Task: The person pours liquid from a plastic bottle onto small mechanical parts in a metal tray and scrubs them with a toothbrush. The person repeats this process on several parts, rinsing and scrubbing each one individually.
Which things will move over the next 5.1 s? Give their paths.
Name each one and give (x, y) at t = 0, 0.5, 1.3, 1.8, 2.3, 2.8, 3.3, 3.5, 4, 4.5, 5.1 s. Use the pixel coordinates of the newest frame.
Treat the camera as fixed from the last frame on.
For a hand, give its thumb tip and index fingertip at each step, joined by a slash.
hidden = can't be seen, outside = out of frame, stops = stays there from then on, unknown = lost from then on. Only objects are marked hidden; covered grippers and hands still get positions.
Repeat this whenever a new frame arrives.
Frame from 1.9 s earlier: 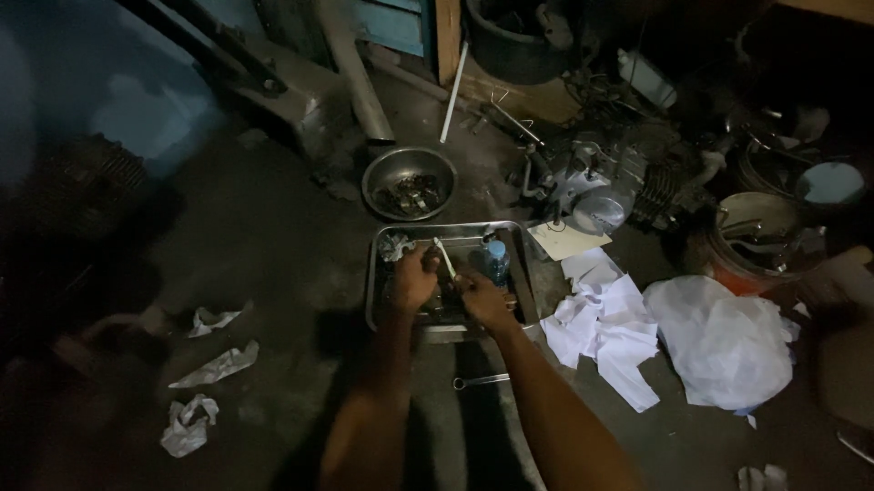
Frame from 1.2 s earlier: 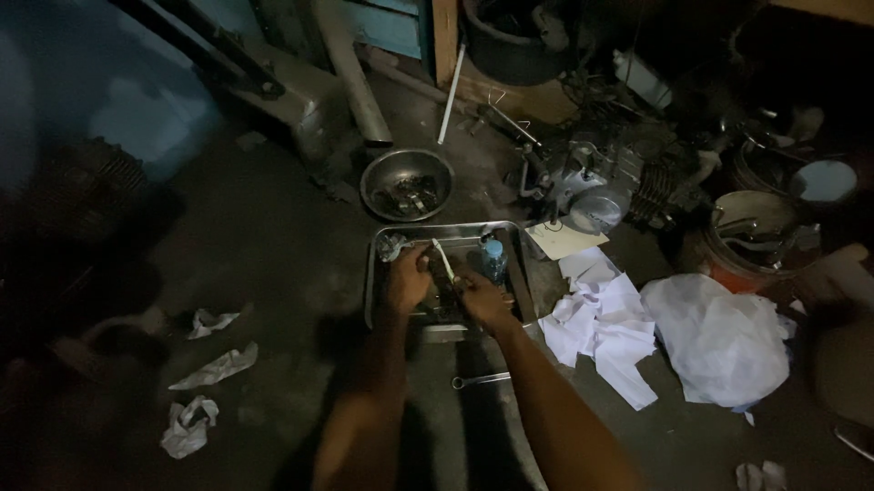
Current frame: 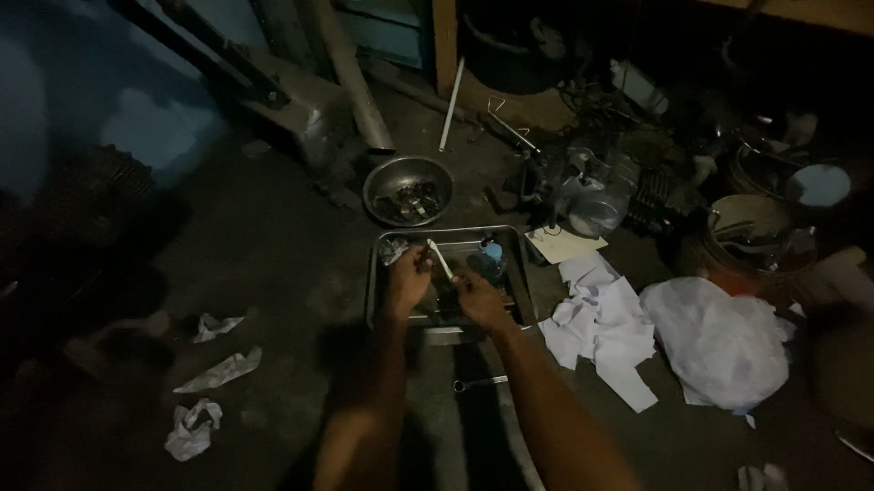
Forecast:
white and green toothbrush: (445, 266) (448, 267) (451, 270) (456, 263) (448, 269) (443, 277) (449, 280) (453, 281) (451, 286) (449, 274) (444, 278)
left hand: (429, 261)/(429, 254) (431, 262)/(429, 253) (431, 265)/(435, 263) (437, 263)/(434, 255) (409, 247)/(412, 245) (408, 247)/(402, 244) (417, 254)/(406, 247) (421, 263)/(412, 254) (425, 262)/(417, 253) (417, 250)/(415, 249) (413, 253)/(412, 258)
right hand: (453, 279)/(455, 278) (460, 280)/(457, 275) (461, 283)/(465, 283) (465, 277)/(466, 273) (464, 292)/(458, 278) (460, 291)/(459, 285) (461, 291)/(464, 285) (464, 290)/(470, 286) (466, 297)/(468, 300) (463, 282)/(466, 295) (458, 292)/(462, 297)

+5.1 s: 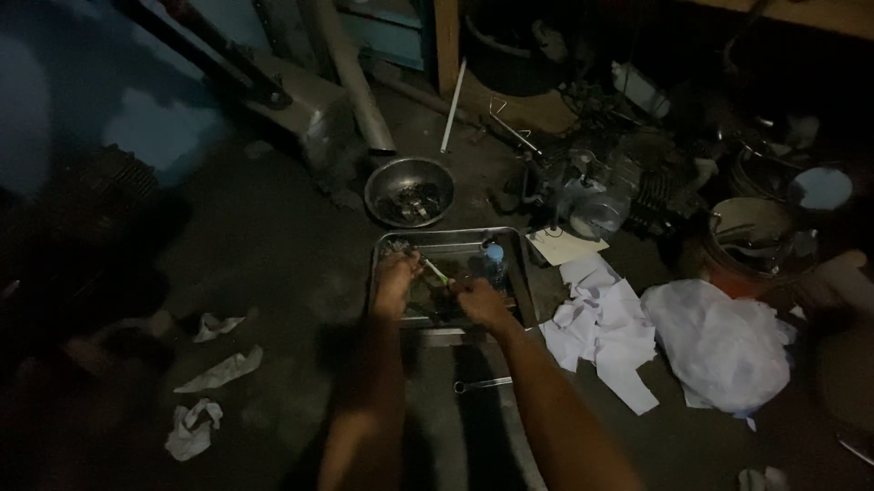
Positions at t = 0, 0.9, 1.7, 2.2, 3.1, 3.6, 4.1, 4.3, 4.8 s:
right hand: (458, 292)/(462, 297) (451, 283)/(450, 290) (448, 282)/(464, 297) (452, 283)/(464, 295) (445, 276)/(468, 299) (441, 276)/(462, 299) (442, 278)/(461, 300) (445, 275)/(458, 290) (454, 281)/(470, 297)

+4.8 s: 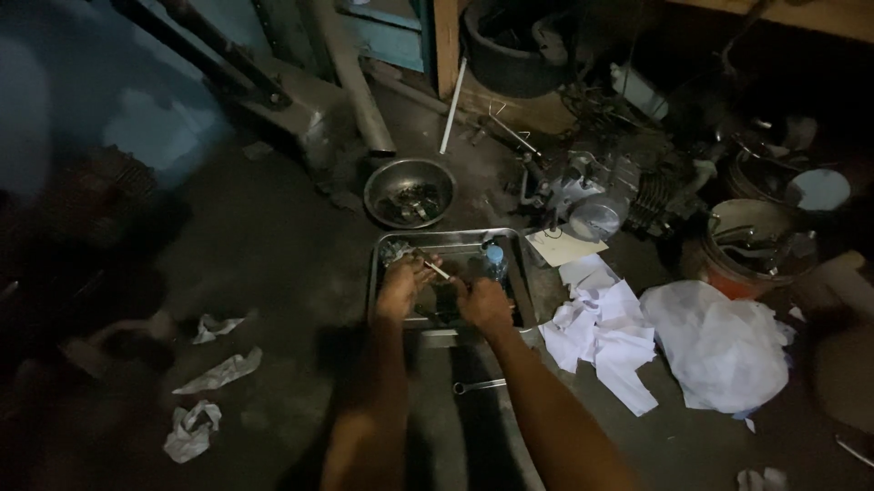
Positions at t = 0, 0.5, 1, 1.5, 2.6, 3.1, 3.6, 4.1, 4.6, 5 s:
white and green toothbrush: (447, 277) (444, 276) (441, 278) (438, 282) (454, 262) (447, 268) (451, 271) (458, 261) (454, 262) (449, 264)
right hand: (454, 281)/(470, 296) (452, 282)/(464, 297) (437, 279)/(457, 295) (449, 287)/(452, 293) (462, 268)/(465, 273) (455, 277)/(456, 281) (460, 278)/(467, 285) (464, 264)/(468, 273) (463, 265)/(465, 278) (456, 273)/(460, 280)

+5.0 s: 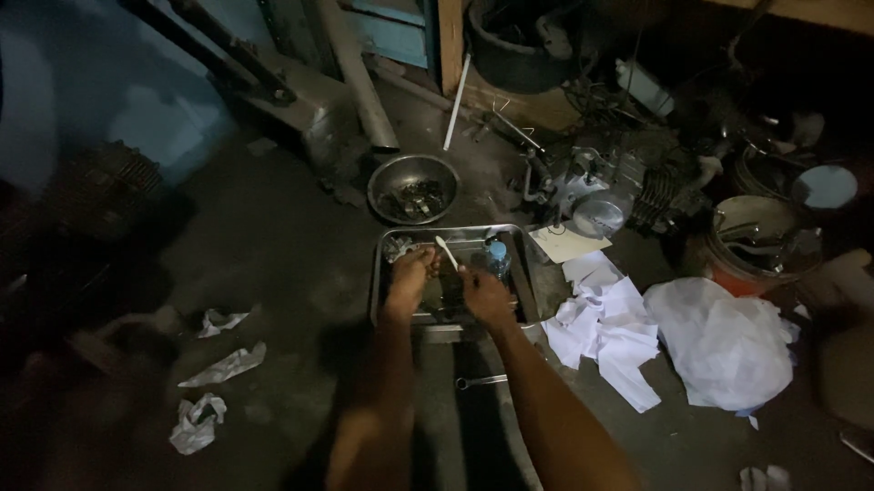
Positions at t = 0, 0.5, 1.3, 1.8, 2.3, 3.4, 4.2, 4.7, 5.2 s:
white and green toothbrush: (453, 261) (450, 263) (456, 266) (458, 268) (458, 270) (454, 272) (465, 293) (477, 305) (483, 303)
small thin metal part: (432, 255) (428, 257) (434, 258) (440, 267) (435, 269) (435, 276) (438, 271) (430, 282) (433, 288)
left hand: (430, 251)/(437, 253) (419, 239)/(435, 257) (432, 261)/(432, 247) (444, 267)/(436, 259) (441, 273)/(431, 259) (429, 268)/(433, 257) (433, 273)/(438, 260) (432, 268)/(429, 272) (437, 276)/(432, 273)
right hand: (461, 269)/(464, 276) (458, 268)/(459, 275) (460, 272)/(467, 282) (469, 281)/(471, 287) (463, 281)/(469, 286) (454, 281)/(465, 289) (473, 310)/(483, 307) (496, 314)/(499, 321) (502, 314)/(512, 310)

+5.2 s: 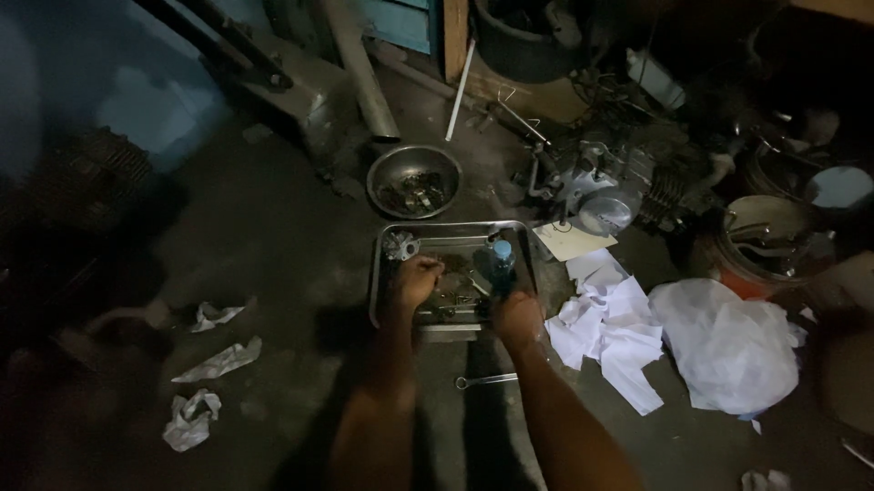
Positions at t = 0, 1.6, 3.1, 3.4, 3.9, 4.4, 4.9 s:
clear plastic bottle with blue cap: (501, 267) (492, 238) (493, 225) stops
left hand: (441, 268)/(437, 265) (448, 261)/(456, 264) (451, 264)/(444, 258) (457, 266)/(452, 257) (446, 257)/(438, 251) (443, 260)/(444, 243) (438, 262)/(437, 240)
right hand: (506, 307)/(516, 304) (482, 245)/(507, 207) (477, 238)/(497, 220) stops

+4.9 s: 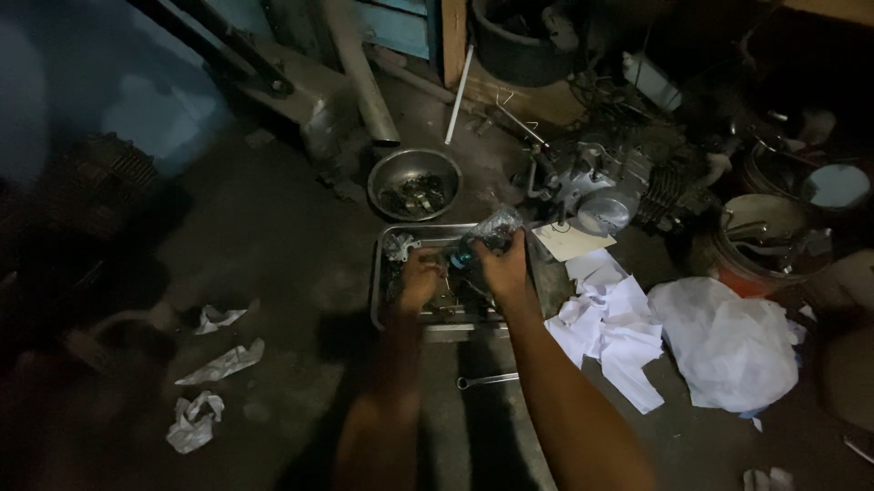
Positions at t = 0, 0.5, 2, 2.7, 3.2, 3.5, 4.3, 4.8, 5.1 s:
clear plastic bottle with blue cap: (489, 235) (488, 235) (487, 240) (491, 237) (491, 243) (485, 259) (493, 272) (504, 281) (517, 283)
small thin metal part: (445, 277) (443, 277) (440, 279) (443, 276) (444, 270) (433, 263) (386, 284) hidden hidden
left hand: (437, 269)/(436, 247) (440, 264)/(437, 257) (439, 268)/(430, 255) (435, 270)/(441, 256) (431, 270)/(436, 251) (414, 255)/(413, 246) (370, 272)/(373, 273) (373, 280)/(377, 287) (382, 278)/(378, 281)
right hand: (471, 241)/(495, 230) (466, 237)/(491, 229) (473, 241)/(496, 232) (480, 237)/(494, 230) (475, 239)/(498, 236) (476, 248)/(482, 255) (496, 250)/(491, 266) (504, 259)/(493, 276) (517, 259)/(510, 271)

